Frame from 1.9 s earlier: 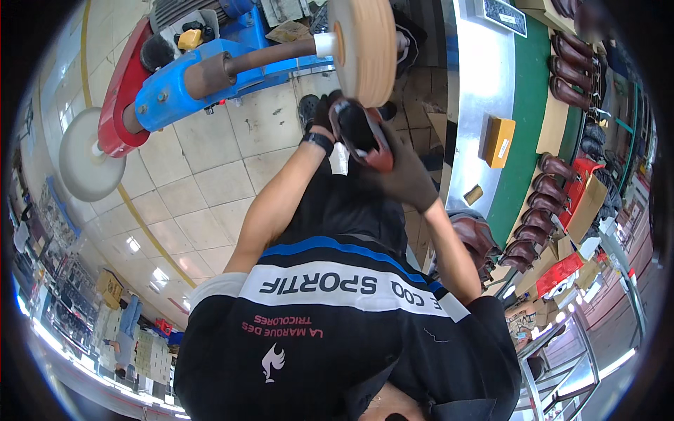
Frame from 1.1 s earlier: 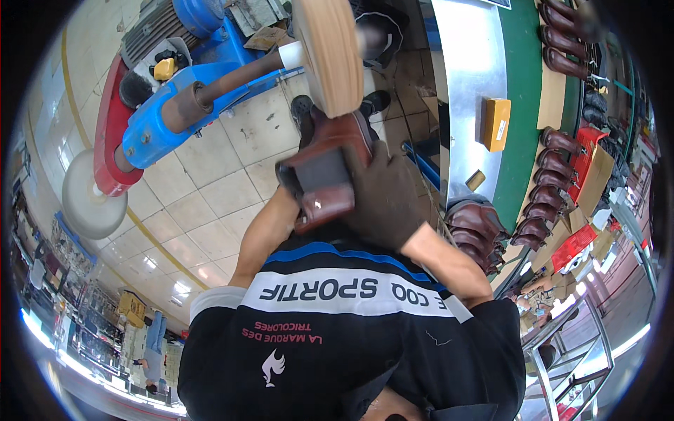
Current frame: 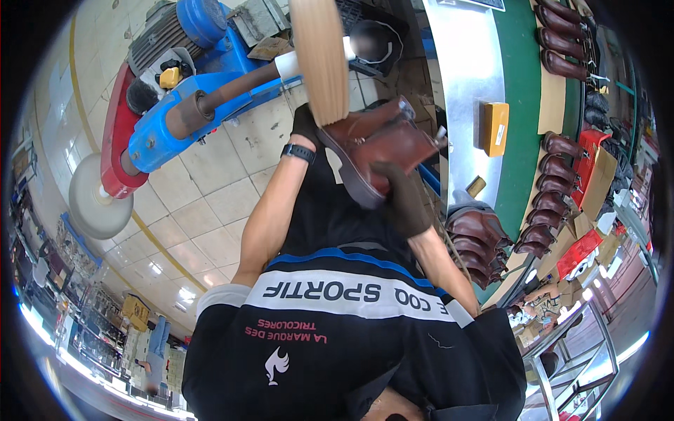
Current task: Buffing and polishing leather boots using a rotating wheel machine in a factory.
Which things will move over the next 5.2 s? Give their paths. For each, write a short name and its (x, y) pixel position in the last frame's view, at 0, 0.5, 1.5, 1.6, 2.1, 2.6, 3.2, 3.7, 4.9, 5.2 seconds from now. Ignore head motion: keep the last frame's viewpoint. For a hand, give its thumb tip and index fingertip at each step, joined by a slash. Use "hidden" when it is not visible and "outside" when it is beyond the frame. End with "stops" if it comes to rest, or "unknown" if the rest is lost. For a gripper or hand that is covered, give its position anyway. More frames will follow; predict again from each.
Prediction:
brown leather ankle boot: (377, 149) (376, 159) (343, 155) (339, 155) (331, 152) (315, 154) (354, 178) (362, 173) (352, 155) (356, 152)
left hand: (319, 101)/(329, 97) (329, 114)/(327, 108) (250, 126)/(266, 128) (254, 121)/(266, 126) (250, 118)/(261, 126) (231, 139)/(250, 140) (298, 206)/(294, 197) (296, 118)/(321, 133) (299, 87)/(334, 92) (302, 90)/(338, 95)
right hand: (377, 175)/(372, 163) (384, 188)/(381, 166) (411, 143)/(392, 140) (403, 138)/(381, 139) (389, 132)/(376, 132) (375, 114)/(362, 118) (398, 171)/(385, 155) (359, 175)/(369, 161) (364, 194)/(383, 143) (375, 192)/(387, 136)

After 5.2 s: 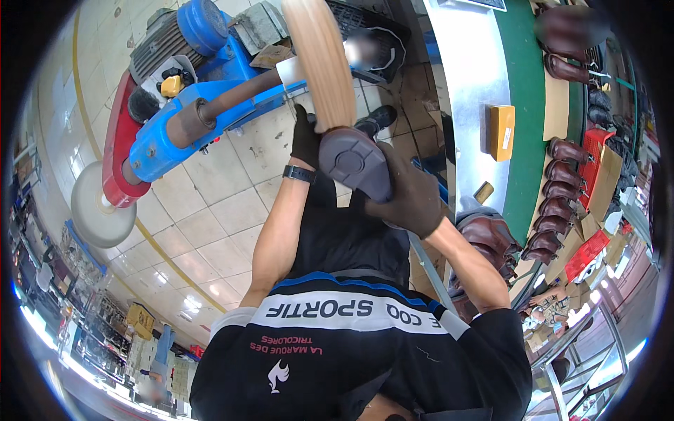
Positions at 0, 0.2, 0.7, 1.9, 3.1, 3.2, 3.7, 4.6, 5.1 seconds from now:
brown leather ankle boot: (354, 162) (356, 165) (335, 155) (359, 212) (342, 172) (344, 177) (411, 182) (401, 201) (377, 173)
left hand: (295, 102)/(332, 104) (294, 116)/(335, 118) (291, 106)/(322, 105) (295, 186)/(319, 180) (279, 122)/(289, 122) (280, 129)/(289, 130) (367, 185)/(374, 172) (349, 133)/(394, 142) (327, 123)/(344, 120)
right hand: (375, 202)/(383, 144) (383, 203)/(383, 147) (382, 172)/(351, 121) (416, 196)/(399, 141) (394, 177)/(392, 143) (402, 186)/(399, 152) (471, 212)/(470, 179) (424, 228)/(423, 207) (377, 209)/(373, 196)

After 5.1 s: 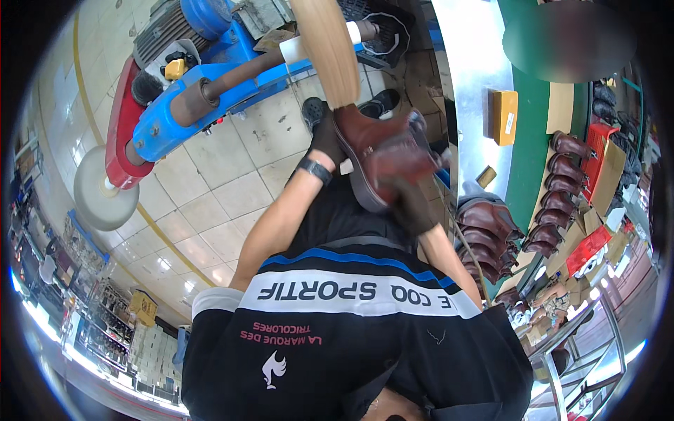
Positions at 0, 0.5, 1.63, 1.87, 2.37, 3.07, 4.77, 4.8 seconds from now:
brown leather ankle boot: (384, 155) (368, 151) (379, 146) (357, 149) (360, 143) (353, 134) (353, 154) (362, 154)
left hand: (336, 105)/(354, 104) (312, 95)/(331, 89) (317, 96)/(343, 96) (326, 98)/(333, 91) (310, 94)/(326, 83) (297, 87)/(321, 82) (337, 123)/(341, 111) (334, 121)/(339, 109)
right hand: (383, 188)/(380, 176) (355, 186)/(356, 165) (374, 186)/(378, 160) (357, 187)/(364, 156) (359, 183)/(361, 156) (357, 182)/(367, 127) (372, 205)/(393, 153) (371, 203)/(392, 153)

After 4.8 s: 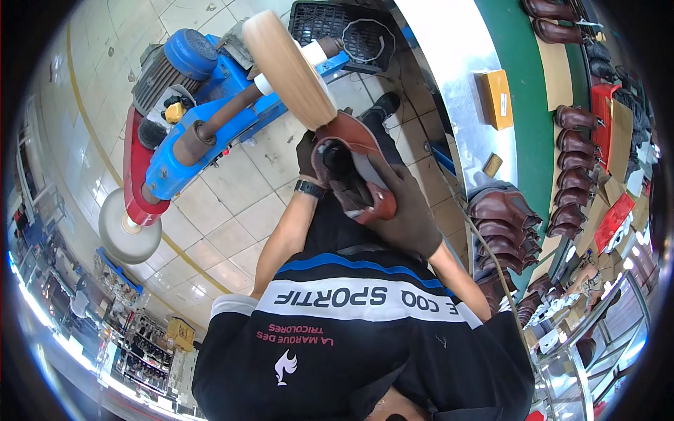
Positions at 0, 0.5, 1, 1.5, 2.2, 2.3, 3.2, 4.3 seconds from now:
brown leather ankle boot: (353, 166) (370, 170) (483, 177) (596, 177) (564, 88) (565, 90) (571, 91) (571, 91)
brown leather ankle boot: (557, 33) (557, 33) (557, 33) (557, 33) (557, 33) (557, 33) (548, 58) (387, 178)
left hand: (323, 138)/(326, 125) (338, 138)/(336, 124) (446, 143)/(443, 101) (556, 183)/(591, 146) (452, 102)/(465, 71) (439, 105)/(449, 70) (449, 72)/(433, 52) (323, 148)/(339, 145)
right hand: (365, 215)/(377, 162) (377, 214)/(379, 193) (483, 241)/(480, 221) (576, 193)/(569, 151) (551, 74)/(564, 91) (552, 78)/(560, 92) (532, 52)/(539, 48) (384, 224)/(372, 209)

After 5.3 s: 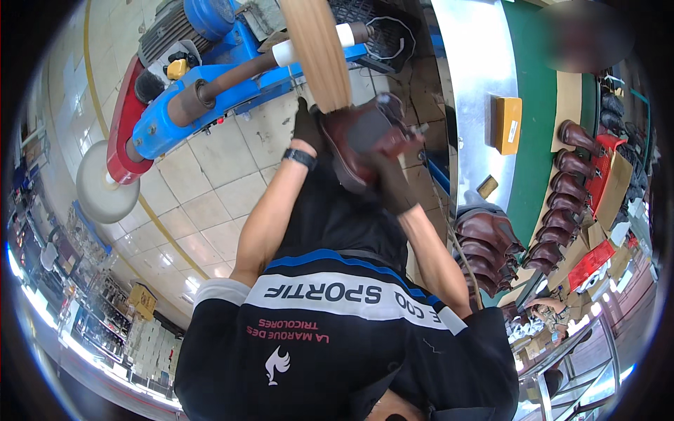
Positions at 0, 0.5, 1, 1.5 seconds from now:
brown leather ankle boot: (366, 140) (359, 181) (372, 145) (371, 147)
left hand: (310, 94)/(349, 98) (290, 121)/(336, 115) (301, 80)/(333, 80) (299, 86)/(336, 87)
right hand: (365, 156)/(358, 151) (373, 224)/(374, 211) (370, 164)/(365, 150) (369, 173)/(359, 165)

